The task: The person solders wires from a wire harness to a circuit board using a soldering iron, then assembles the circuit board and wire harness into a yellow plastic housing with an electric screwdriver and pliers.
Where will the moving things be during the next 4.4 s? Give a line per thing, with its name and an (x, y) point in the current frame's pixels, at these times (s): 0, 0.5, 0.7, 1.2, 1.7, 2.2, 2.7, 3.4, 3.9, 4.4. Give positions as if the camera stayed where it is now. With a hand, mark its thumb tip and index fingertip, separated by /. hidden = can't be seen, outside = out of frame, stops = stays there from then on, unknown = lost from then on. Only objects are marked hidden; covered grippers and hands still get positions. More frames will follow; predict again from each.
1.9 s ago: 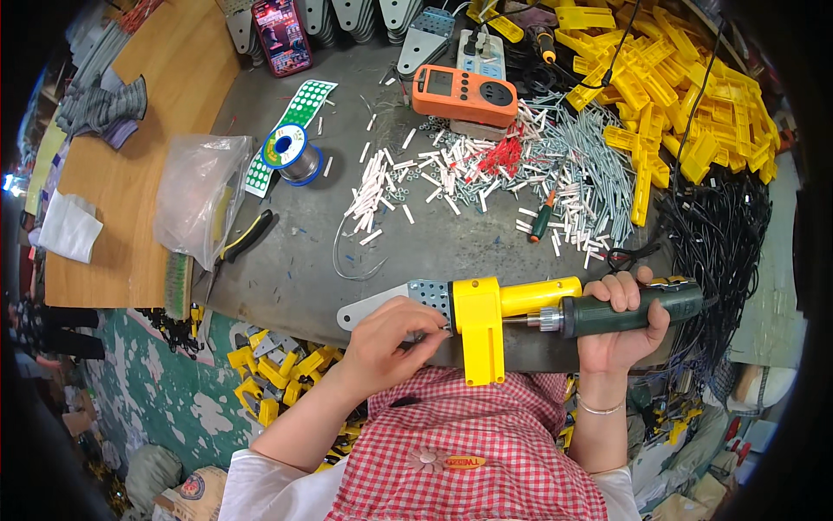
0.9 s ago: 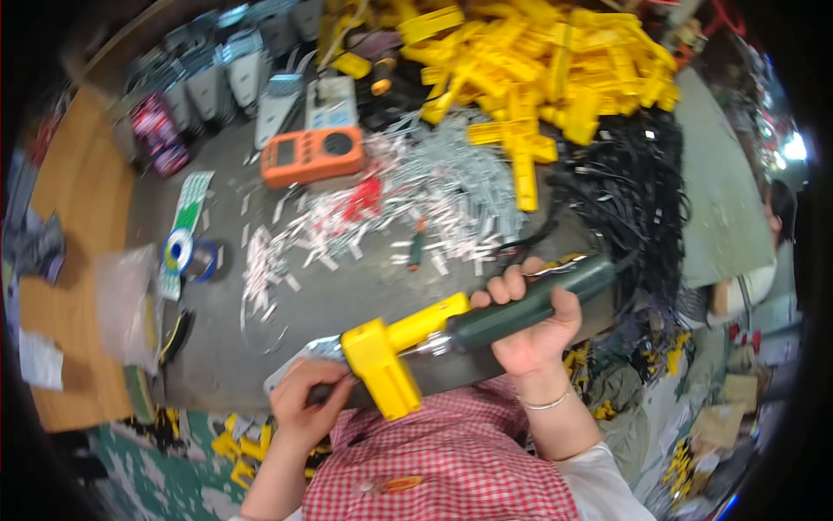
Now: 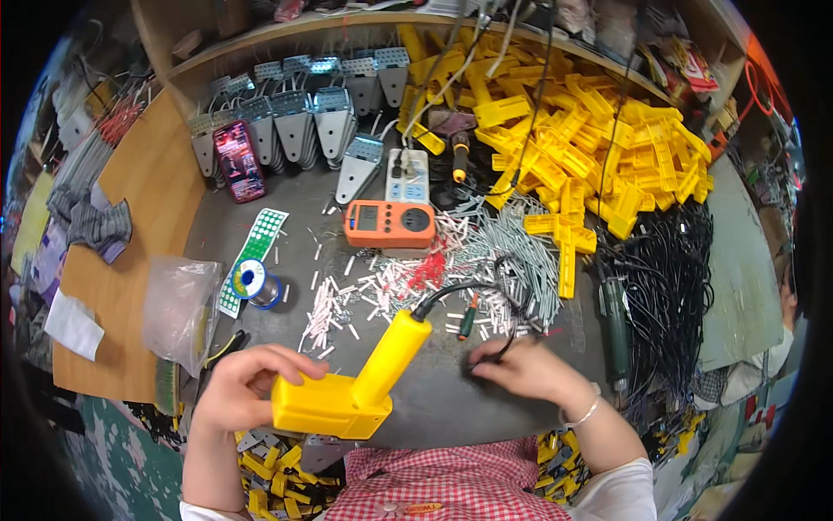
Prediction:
yellow pipe welding tool with metal plate and cord: (349, 401) (327, 378) (327, 378) (327, 378) (327, 378) (327, 378) (327, 378) (327, 378) (271, 446) (236, 484)
green and white sticker sheet: (255, 253) (255, 253) (255, 245) (240, 224) (250, 223) (256, 251) (278, 246) (241, 251) stops
left hand: (301, 410)/(295, 387) (266, 353)/(276, 338) (231, 284)/(234, 267) (234, 271)/(217, 241) (257, 265)/(251, 239) (266, 318)/(266, 298) (274, 322)/(275, 309) (257, 318)/(242, 297) (275, 467)/(247, 419) (268, 502)/(263, 491)
right hand: (480, 370)/(480, 363) (419, 208)/(428, 201) (415, 190)/(422, 195) (410, 220)/(419, 210) (398, 223)/(428, 211) (281, 311)/(272, 293) (287, 314)/(283, 304) (348, 261)/(344, 242) (411, 342)/(410, 306) (417, 384)/(417, 365)

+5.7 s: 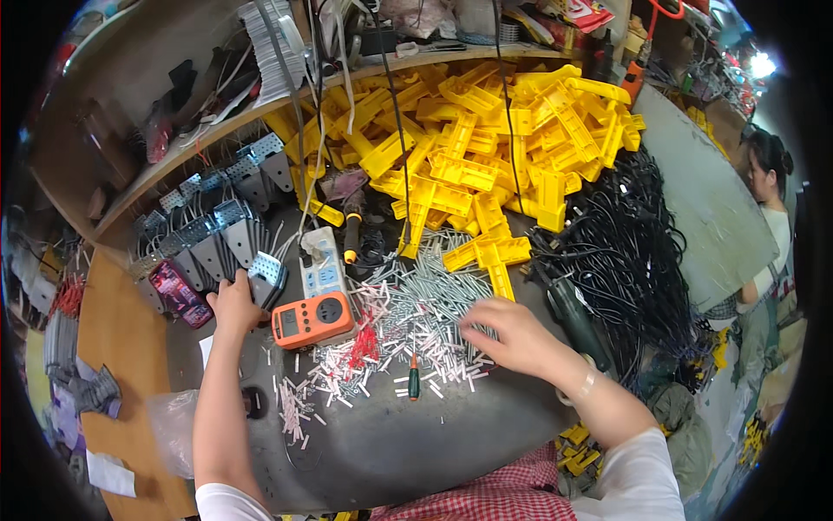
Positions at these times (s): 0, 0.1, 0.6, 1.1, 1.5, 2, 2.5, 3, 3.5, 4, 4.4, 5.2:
perforated metal heating plate with white wires: (264, 276) (256, 283) (371, 432) (392, 461) (395, 466) (387, 465) (422, 467) (422, 467) (422, 467) (422, 467) (422, 467) (428, 462)
black plastic spacer ring: hidden hidden hidden (502, 406) (468, 437) (456, 447) (443, 456) stops
yellow T-shaped housing half: hidden hidden hidden hidden hidden (495, 175) (401, 373) (412, 406) (429, 396) (422, 399) (423, 388) (493, 397)
left hand: (262, 315)/(242, 284) (257, 322)/(234, 294) (354, 462)/(328, 425) (463, 438)/(458, 425) (483, 450)/(456, 420) (464, 466)/(459, 433) (422, 409)/(393, 366) (413, 425)/(402, 406) (436, 418)/(422, 396) (433, 419)/(413, 401) (433, 417)/(421, 400) (455, 472)/(447, 421)
right hand: (468, 337)/(465, 329) (408, 301)/(404, 290) (413, 339)/(421, 325) (508, 415)/(509, 401) (475, 446)/(474, 410) (484, 190)/(481, 177) (473, 378)/(464, 366) (505, 348)/(499, 342) (465, 376)/(464, 366) (470, 388)/(459, 376) (441, 410)/(442, 402) (515, 414)/(508, 392)

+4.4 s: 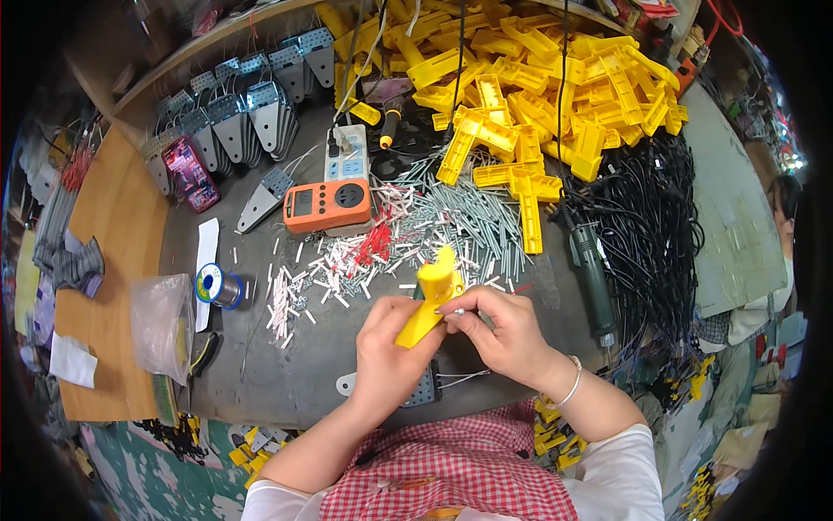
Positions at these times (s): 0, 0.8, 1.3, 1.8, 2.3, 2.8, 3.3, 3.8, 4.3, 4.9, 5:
dark green electric screwdriver: (592, 280) (592, 280) (592, 280) (592, 280) (584, 295) (544, 312) stops
perforated metal heating plate with white wires: (414, 388) (418, 383) (416, 383) (382, 382) (387, 380) (384, 379) (363, 378) (363, 378) (373, 381) stops
black plastic spacer ring: (436, 380) (435, 380) (436, 380) hidden hidden hidden (406, 373) hidden hidden hidden hidden
yellow T-shaped housing half: (432, 294) (499, 326) (460, 361) (424, 355) (430, 353) (422, 353) stops
left hand: (436, 330)/(427, 308) (441, 404)/(447, 340) (440, 407)/(440, 340) (408, 396)/(405, 349) (411, 392)/(405, 348) (406, 391)/(398, 351) (332, 305)/(334, 297) (345, 343)/(345, 335) (382, 372)/(380, 360) stops
right hand: (449, 319)/(451, 311) (518, 348)/(515, 323) (489, 386)/(481, 362) (532, 307)/(544, 270) (583, 283)/(573, 265) (568, 289)/(554, 277) (576, 291)/(558, 271) (573, 292)/(554, 272) (573, 295)/(557, 275) stops

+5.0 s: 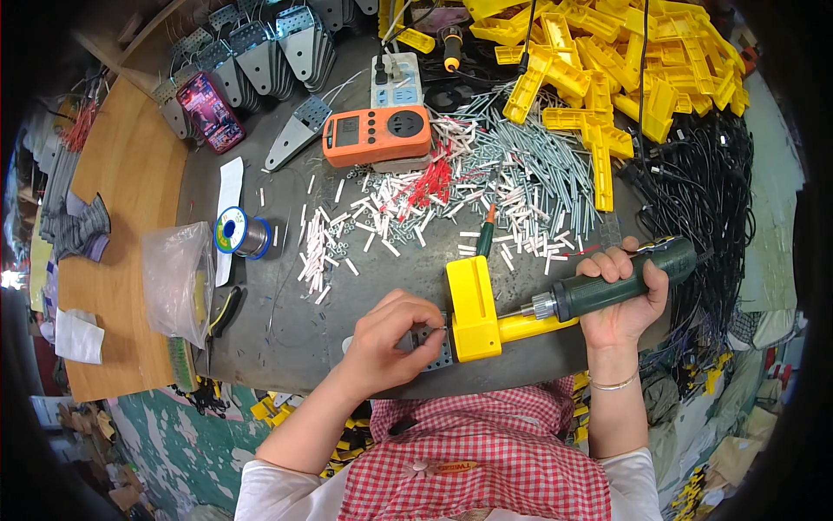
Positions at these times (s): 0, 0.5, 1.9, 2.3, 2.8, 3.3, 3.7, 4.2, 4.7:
dark green electric screwdriver: (616, 280) (616, 281) (617, 326) (617, 329) (621, 324) (632, 149) (628, 161) stops
perforated metal heating plate with white wires: (424, 346) (358, 348) (401, 328) (400, 329) (395, 327) (412, 336) (409, 334) (407, 334) (422, 359)
yellow T-shaped housing half: (479, 317) (481, 319) (472, 323) (472, 323) (466, 320) (464, 327) (463, 322) (463, 323) (482, 371)
black power cord: hidden hidden hidden hidden hidden hidden (661, 232) (670, 282) (624, 332)
left hand: (437, 334)/(436, 326) (440, 341)/(443, 332) (429, 366)/(428, 360) (430, 365)/(425, 361) (421, 364)/(422, 361) (415, 363)/(410, 341) (411, 361)/(403, 333) (406, 364)/(398, 311) (422, 378)/(430, 333)
right hand: (651, 265)/(636, 243) (655, 263)/(637, 239) (658, 319)/(641, 287) (661, 324)/(643, 291) (651, 324)/(637, 296) (614, 180)/(638, 157) (672, 259)/(671, 259) (691, 236)/(677, 242) (611, 381)/(606, 371)

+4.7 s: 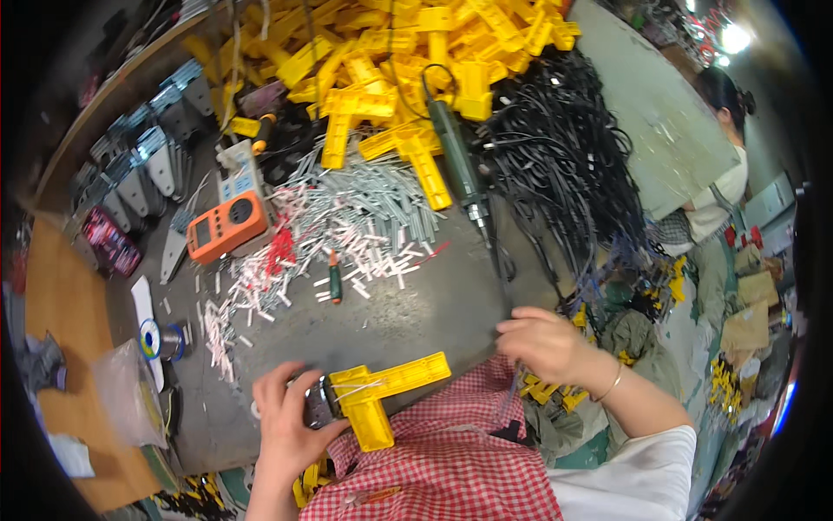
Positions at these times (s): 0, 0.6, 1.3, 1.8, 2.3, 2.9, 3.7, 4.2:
perforated metal heating plate with white wires: (312, 401) (302, 423) (257, 418) stops
black plastic spacer ring: (329, 396) (326, 413) (319, 404) stops
black power cord: (505, 306) (462, 274) stops
left hand: (337, 419)/(316, 378) (346, 424)/(328, 385) (228, 389)/(222, 393) (244, 374)/(238, 371) (343, 370)/(345, 354) (337, 368)/(331, 352) (343, 370)/(339, 362) (347, 375)/(347, 364)
right hand: (517, 354)/(502, 348) (347, 330)/(345, 336) (382, 355)/(375, 343) (360, 344)/(362, 350) (350, 355)/(360, 364) (354, 354)/(363, 360) (362, 360)/(374, 364) (366, 371)/(375, 372)

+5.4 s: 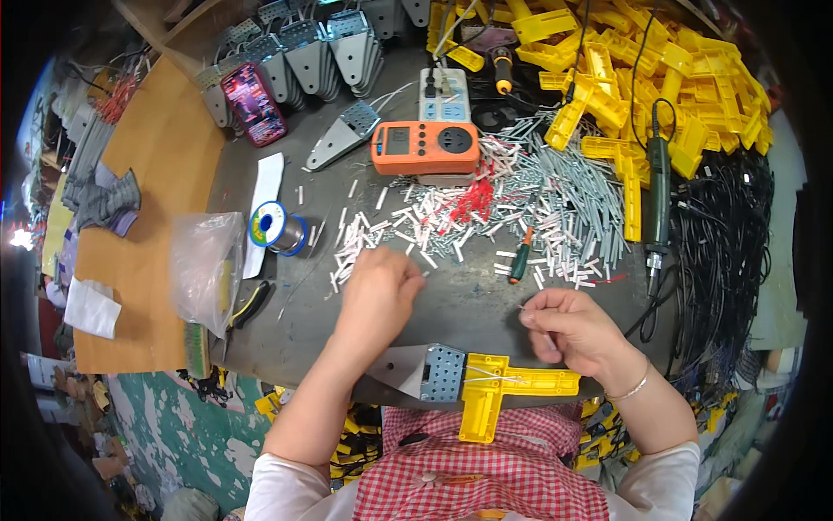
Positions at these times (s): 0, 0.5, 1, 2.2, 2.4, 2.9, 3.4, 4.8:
left hand: (419, 275)/(404, 279) (498, 341)/(517, 329) (495, 339)/(509, 325) (502, 349)/(518, 316) (502, 339)/(516, 301) (499, 355)/(478, 356) (489, 370)/(489, 361) (425, 217)/(417, 212)
right hand: (529, 315)/(527, 319) (509, 343)/(520, 339) (519, 345)/(514, 340) (526, 336)/(522, 338) (505, 353)/(507, 344) (508, 364)/(510, 357) (517, 379)/(517, 373) (535, 307)/(532, 309)

